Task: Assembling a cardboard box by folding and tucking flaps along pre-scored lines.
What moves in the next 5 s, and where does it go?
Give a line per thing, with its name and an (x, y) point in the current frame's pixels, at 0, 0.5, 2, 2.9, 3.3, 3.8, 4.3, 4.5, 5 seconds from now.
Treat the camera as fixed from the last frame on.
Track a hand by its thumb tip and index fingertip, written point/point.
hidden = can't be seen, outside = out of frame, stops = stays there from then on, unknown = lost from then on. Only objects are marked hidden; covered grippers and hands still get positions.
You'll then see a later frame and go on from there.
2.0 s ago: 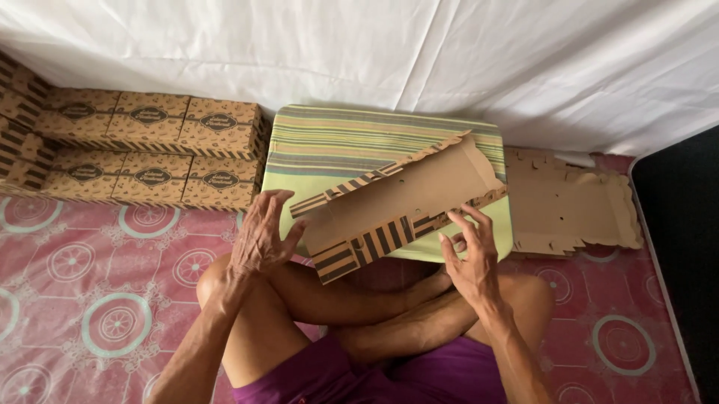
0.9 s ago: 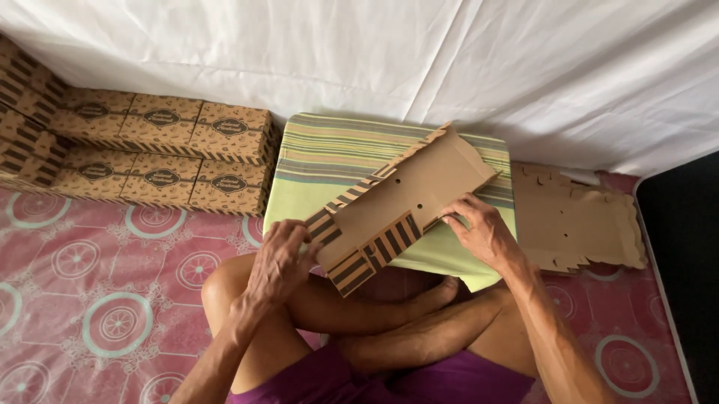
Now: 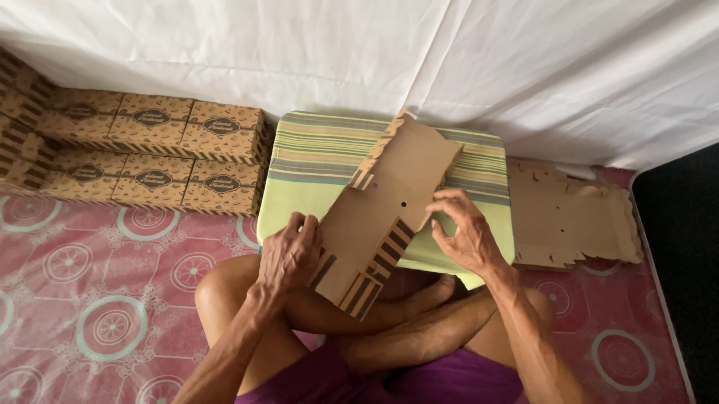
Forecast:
brown cardboard box with dark stripes and scalloped lid: (380, 209) (373, 221) (372, 182) stops
left hand: (318, 228)/(311, 233) (318, 257)/(310, 264) (336, 230)/(324, 221) (338, 233)/(327, 224) (338, 231)/(325, 223) (335, 232)/(321, 218) (335, 233)/(323, 221) (335, 232)/(324, 221) (329, 236)/(330, 208)
right hand: (434, 221)/(429, 213) (409, 191)/(429, 196) (410, 209)/(422, 191) (412, 179)/(415, 168) (407, 177)/(402, 168) (420, 183)/(424, 161) (419, 197)/(414, 159) (416, 194)/(409, 160) (425, 222)/(415, 205)

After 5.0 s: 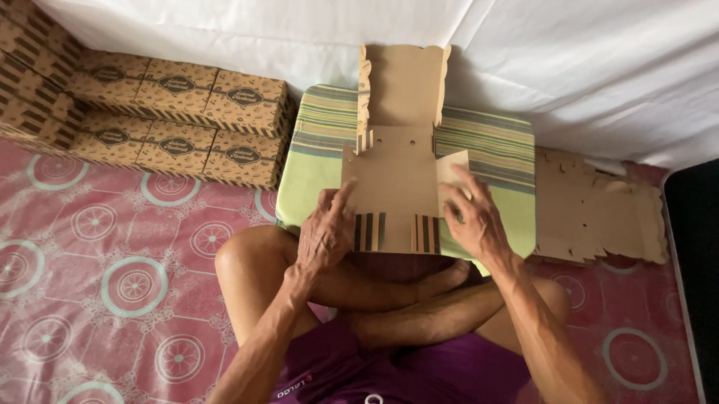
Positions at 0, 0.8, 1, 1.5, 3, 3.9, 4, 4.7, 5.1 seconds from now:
left hand: (350, 209)/(353, 181) (363, 251)/(361, 196) (368, 235)/(362, 185) (370, 191)/(354, 191) (367, 198)/(354, 199) (369, 216)/(354, 206) (370, 216)/(356, 208) (374, 213)/(369, 216) (376, 214)/(378, 223)
right hand: (447, 203)/(438, 185) (433, 234)/(450, 186) (447, 203)/(466, 169) (451, 194)/(452, 191) (383, 211)/(384, 202) (390, 214)/(393, 194) (390, 214)/(393, 195) (387, 215)/(390, 198) (387, 213)/(388, 201)

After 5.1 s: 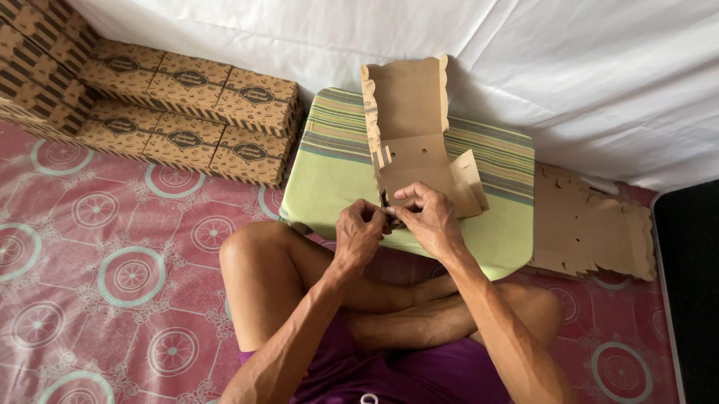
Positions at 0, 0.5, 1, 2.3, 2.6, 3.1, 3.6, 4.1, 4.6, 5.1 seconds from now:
left hand: (383, 211)/(384, 220) (393, 250)/(390, 212) (387, 239)/(386, 218) (366, 222)/(371, 202) (361, 157)/(358, 150) (378, 120)/(365, 127) (378, 125)/(379, 132) (377, 154)/(380, 163) (377, 162)/(379, 171) (370, 182)/(367, 186)
right hand: (394, 210)/(395, 199) (396, 207)/(392, 204) (406, 211)/(396, 210) (383, 215)/(395, 219) (386, 218)/(394, 225) (385, 220)/(392, 223) (387, 217)/(396, 225) (388, 203)/(402, 184) (384, 184)/(384, 181) (389, 185)/(388, 186)

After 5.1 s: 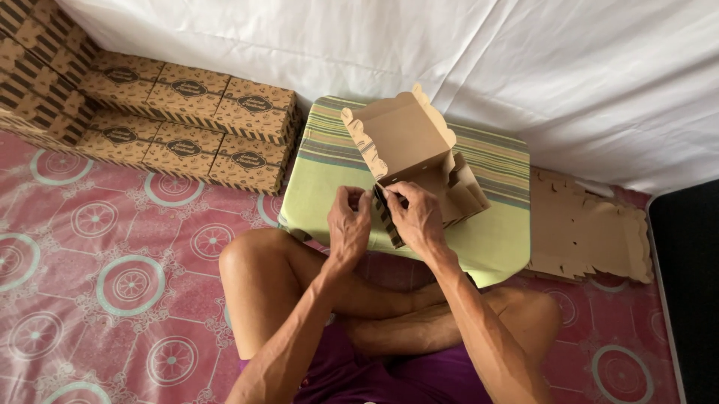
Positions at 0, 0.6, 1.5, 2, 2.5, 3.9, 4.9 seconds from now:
left hand: (367, 191)/(364, 195) (376, 192)/(364, 193) (376, 195)/(361, 191) (377, 194)/(363, 192) (378, 194)/(366, 191) (370, 199)/(368, 189) (378, 185)/(380, 192)
right hand: (386, 194)/(385, 195) (387, 198)/(384, 195) (391, 193)/(388, 189) (390, 194)/(387, 189) (387, 185)/(390, 193) (381, 196)/(389, 188) (390, 227)/(400, 240)

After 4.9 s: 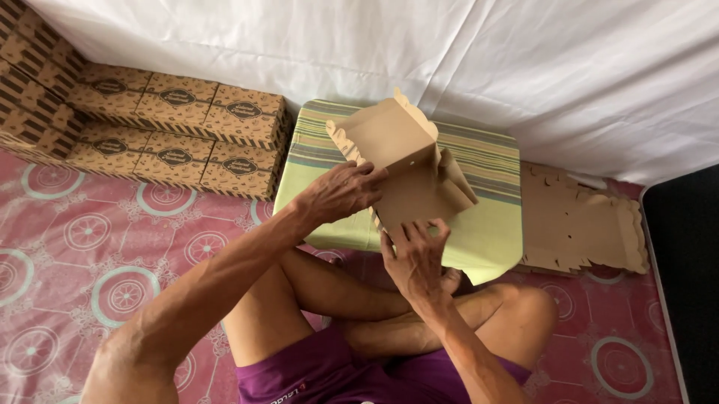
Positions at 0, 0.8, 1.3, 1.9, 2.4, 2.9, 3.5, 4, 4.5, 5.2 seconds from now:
left hand: (369, 185)/(371, 192) (369, 180)/(361, 184) (368, 182)/(362, 180) (375, 184)/(365, 176) (370, 180)/(365, 178) (368, 175)/(367, 176) (370, 177)/(366, 175) (376, 183)/(365, 173) (376, 181)/(366, 175) (373, 172)/(367, 169)
right hand: (380, 226)/(390, 239) (372, 220)/(371, 230) (373, 221)/(371, 226) (373, 216)/(371, 222) (373, 217)/(374, 224) (374, 217)/(373, 218) (375, 214)/(373, 218) stops

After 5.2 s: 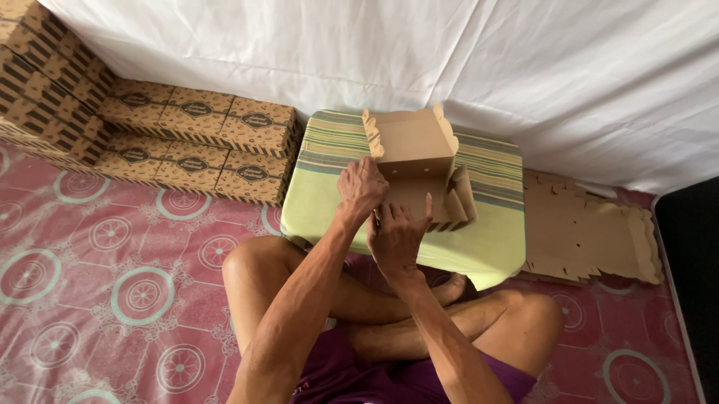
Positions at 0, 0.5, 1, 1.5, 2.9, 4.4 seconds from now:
brown cardboard box with dark stripes and scalloped lid: (417, 176) (412, 178) (372, 167) (371, 166) (376, 166) (377, 170)
left hand: (377, 175)/(372, 172) (371, 176)/(364, 173) (334, 153)/(322, 155) (409, 201)/(398, 197) (405, 210)/(397, 216) (408, 207)/(398, 212)
right hand: (376, 210)/(376, 215) (363, 219)/(378, 220) (434, 223)/(433, 225) (417, 210)/(424, 209) (418, 215)/(424, 209) (419, 215)/(419, 220)

